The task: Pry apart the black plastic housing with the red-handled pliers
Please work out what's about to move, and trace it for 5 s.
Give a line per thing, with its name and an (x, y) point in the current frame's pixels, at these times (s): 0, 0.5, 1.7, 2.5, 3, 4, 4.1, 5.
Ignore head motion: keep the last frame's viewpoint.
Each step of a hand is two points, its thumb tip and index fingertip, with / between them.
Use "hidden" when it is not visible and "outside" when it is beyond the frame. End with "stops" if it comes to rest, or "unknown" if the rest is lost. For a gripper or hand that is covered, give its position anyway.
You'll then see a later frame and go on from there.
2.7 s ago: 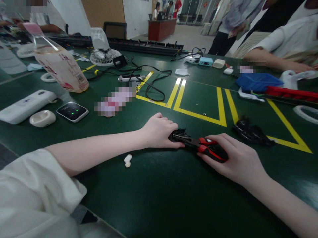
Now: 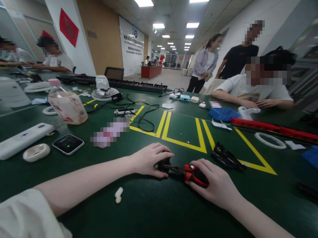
left hand: (166, 176)/(174, 156) (166, 179)/(174, 158) (166, 176)/(173, 158) (165, 175)/(173, 158) (166, 174)/(169, 156) (168, 176)/(165, 154) (168, 176)/(165, 154) (166, 175)/(172, 151)

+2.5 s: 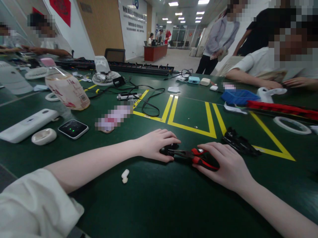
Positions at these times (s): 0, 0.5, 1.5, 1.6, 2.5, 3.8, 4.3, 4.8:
left hand: (172, 159)/(181, 143) (173, 159)/(176, 141) (176, 160)/(172, 139) (175, 161)/(172, 139) (173, 159)/(180, 136) (173, 154)/(177, 145) stops

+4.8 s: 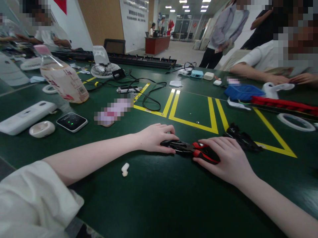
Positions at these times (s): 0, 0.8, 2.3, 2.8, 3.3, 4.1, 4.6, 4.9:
black plastic housing: (173, 145) (173, 145) (173, 145) (173, 145) (172, 144) (169, 139) (172, 142) (170, 143)
left hand: (174, 152)/(178, 140) (173, 150)/(177, 140) (174, 151)/(175, 141) (174, 152)/(172, 140) (174, 150)/(173, 140) (175, 147)/(164, 139) (175, 153)/(181, 134) (172, 155)/(181, 139)

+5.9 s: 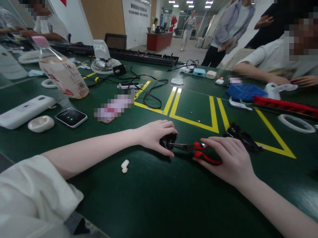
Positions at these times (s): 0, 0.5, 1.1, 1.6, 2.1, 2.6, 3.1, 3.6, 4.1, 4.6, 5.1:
left hand: (171, 157)/(178, 135) (176, 158)/(177, 135) (178, 159)/(177, 137) (178, 158)/(177, 136) (178, 159)/(179, 136) (177, 159)/(180, 134) (177, 159)/(180, 136) (177, 160)/(182, 134) (177, 157)/(183, 132) (178, 158)/(170, 139) (176, 156)/(171, 136)
right hand: (199, 155)/(201, 141) (198, 155)/(202, 141) (199, 156)/(201, 140) (198, 156)/(199, 141) (198, 158)/(200, 144) (197, 160)/(197, 145) (197, 160)/(197, 145) (197, 160)/(197, 144) (196, 160)/(197, 145) (196, 160)/(198, 145) (199, 157)/(200, 144)

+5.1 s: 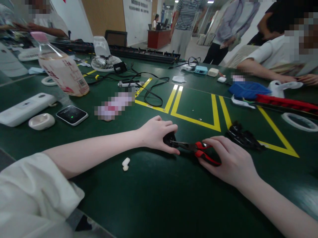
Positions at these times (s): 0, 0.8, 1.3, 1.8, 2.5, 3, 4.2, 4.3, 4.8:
red-handled pliers: (199, 150) (203, 146) (202, 135) (193, 127) (198, 129) (192, 131) stops
black plastic housing: (170, 139) (168, 141) (168, 138) (174, 130) stops
left hand: (178, 154)/(172, 134) (176, 152)/(168, 139) (176, 144)/(167, 138) (182, 137)/(173, 132) (182, 133)/(169, 130) stops
right hand: (201, 155)/(202, 142) (205, 151)/(208, 136) (203, 132)/(196, 129) (193, 126)/(194, 126) (198, 128)/(198, 126) (194, 131)/(193, 128) stops

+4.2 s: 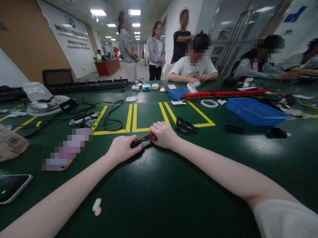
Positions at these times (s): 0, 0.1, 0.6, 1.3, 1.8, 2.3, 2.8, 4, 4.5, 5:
left hand: (143, 144)/(134, 146) (143, 143)/(134, 145) (144, 144)/(134, 146) (143, 144)/(138, 139) (142, 144)/(138, 139) (142, 142)/(138, 137) (144, 142)/(140, 137) (145, 145)/(141, 138) stops

